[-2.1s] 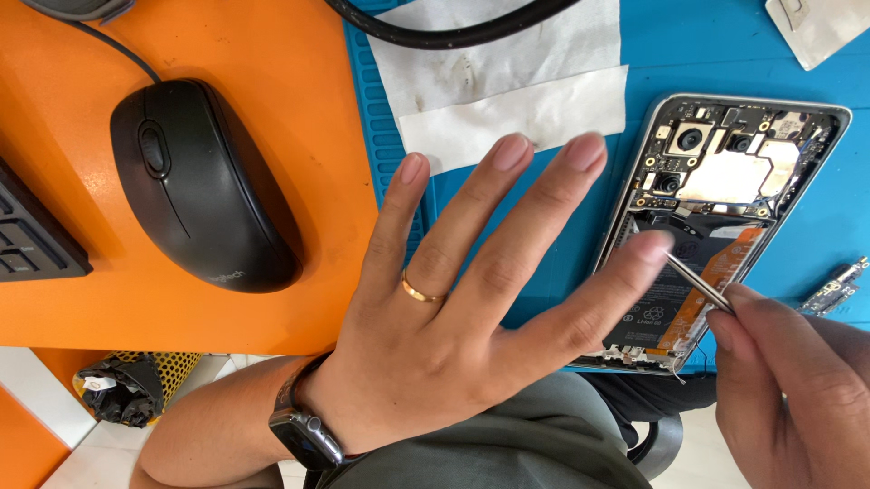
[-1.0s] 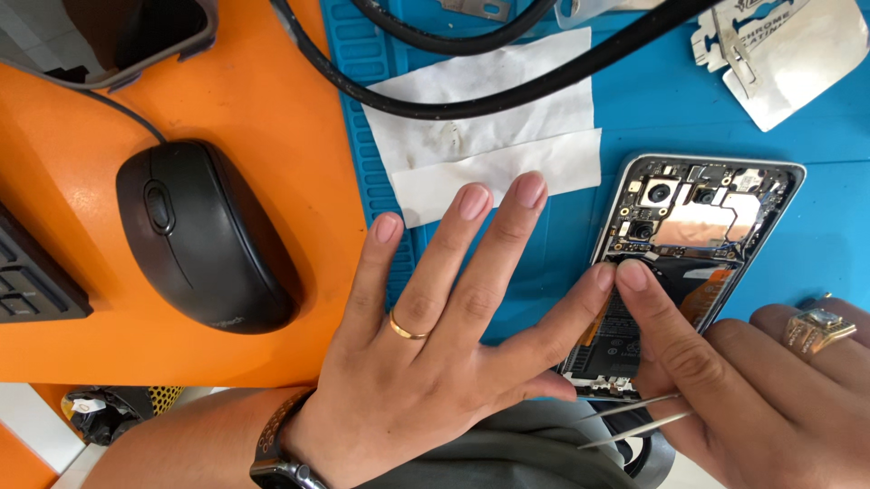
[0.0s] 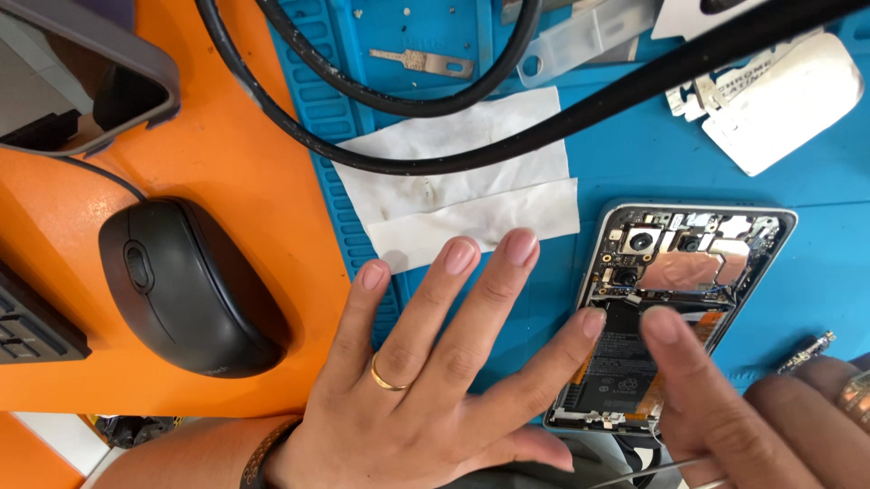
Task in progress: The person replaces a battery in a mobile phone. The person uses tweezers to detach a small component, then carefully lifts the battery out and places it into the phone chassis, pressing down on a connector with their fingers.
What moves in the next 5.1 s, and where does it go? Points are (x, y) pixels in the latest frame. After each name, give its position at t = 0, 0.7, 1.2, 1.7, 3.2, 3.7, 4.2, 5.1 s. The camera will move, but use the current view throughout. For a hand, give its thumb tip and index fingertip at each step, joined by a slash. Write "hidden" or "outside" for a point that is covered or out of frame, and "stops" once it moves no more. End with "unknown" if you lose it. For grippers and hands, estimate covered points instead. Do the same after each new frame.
opened smartphone: (666, 319) (670, 317) (674, 325) (669, 332) (687, 373) (721, 403) (706, 415) (680, 391)
metal tweezers: (673, 471) (676, 463) hidden hidden hidden hidden outside (660, 481)
left hand: outside/(596, 310) outside/(604, 306) outside/(608, 309) outside/(636, 349) (633, 405)/(632, 414) (688, 433)/(661, 415) (706, 377)/(723, 324) (738, 338)/(760, 286)
right hand: (697, 373)/(662, 311) (686, 374)/(649, 302) (714, 385)/(681, 327) (783, 349)/(778, 309) unknown

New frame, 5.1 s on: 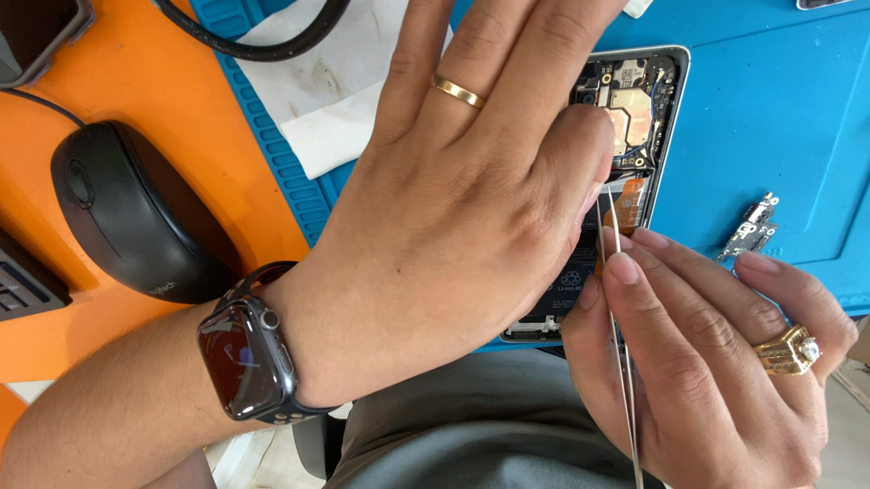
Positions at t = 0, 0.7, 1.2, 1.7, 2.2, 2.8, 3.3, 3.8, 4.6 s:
opened smartphone: (601, 197) (616, 188) (611, 191) (605, 193) (612, 193) (609, 193) (606, 193) (586, 195) (589, 196)
metal tweezers: (621, 340) (628, 347) (630, 353) (629, 352) (649, 353) (665, 361) (686, 366) (722, 349) (775, 324)
small white tape strip: (613, 186) (613, 186) (616, 185) (614, 189) (622, 190) (639, 194) (649, 197) (655, 194) (664, 191)
left hand: (639, 112)/(659, 61) (642, 137)/(660, 89) (632, 138)/(658, 89) (618, 136)/(645, 89) (627, 139)/(654, 92) (628, 125)/(660, 74) (623, 130)/(656, 82) (600, 212)/(637, 150) (588, 200)/(625, 142)
right hand: (597, 276)/(608, 265) (611, 270)/(608, 264) (606, 279)/(604, 266) (602, 280)/(614, 273) (627, 274)/(623, 269) (650, 293)/(655, 283) (678, 292)/(675, 289) unknown

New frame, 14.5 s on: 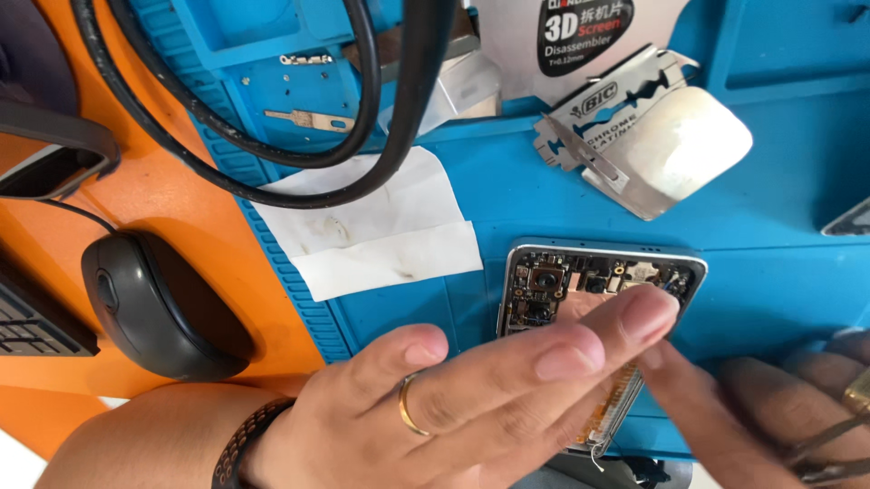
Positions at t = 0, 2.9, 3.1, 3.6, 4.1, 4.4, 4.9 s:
opened smartphone: (587, 346) (585, 390) (583, 381) (589, 370) (591, 361) (597, 353) (584, 326)
left hand: (644, 364)/(663, 312) outside/(456, 432) outside/(493, 427) outside/(507, 423) outside/(505, 420) outside/(511, 417) outside/(517, 398)

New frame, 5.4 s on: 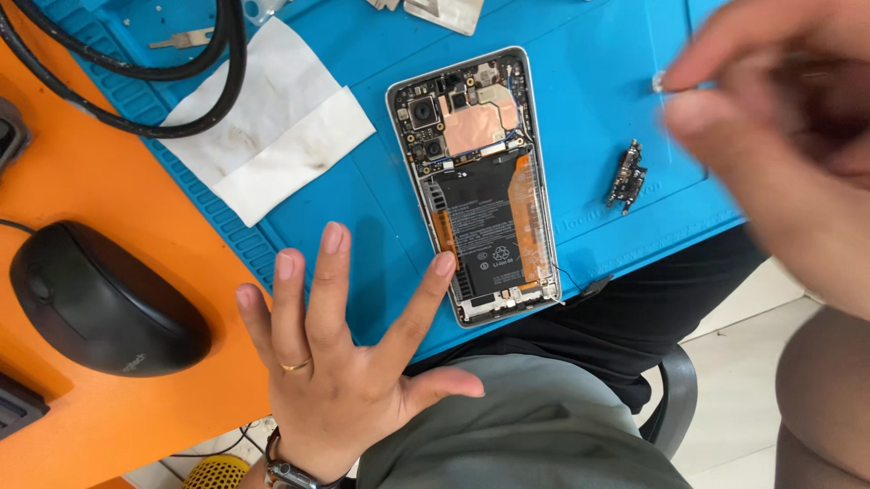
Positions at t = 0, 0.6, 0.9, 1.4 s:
small circuit board: (625, 177) (640, 180) (638, 178) (648, 193)
left hand: (493, 398)/(448, 260) (482, 420)/(434, 274) (475, 417)/(423, 291) (473, 397)/(421, 299)
right hand: (671, 99)/(677, 93) (681, 160)/(682, 154) (722, 193)/(707, 173) (638, 198)/(666, 192)

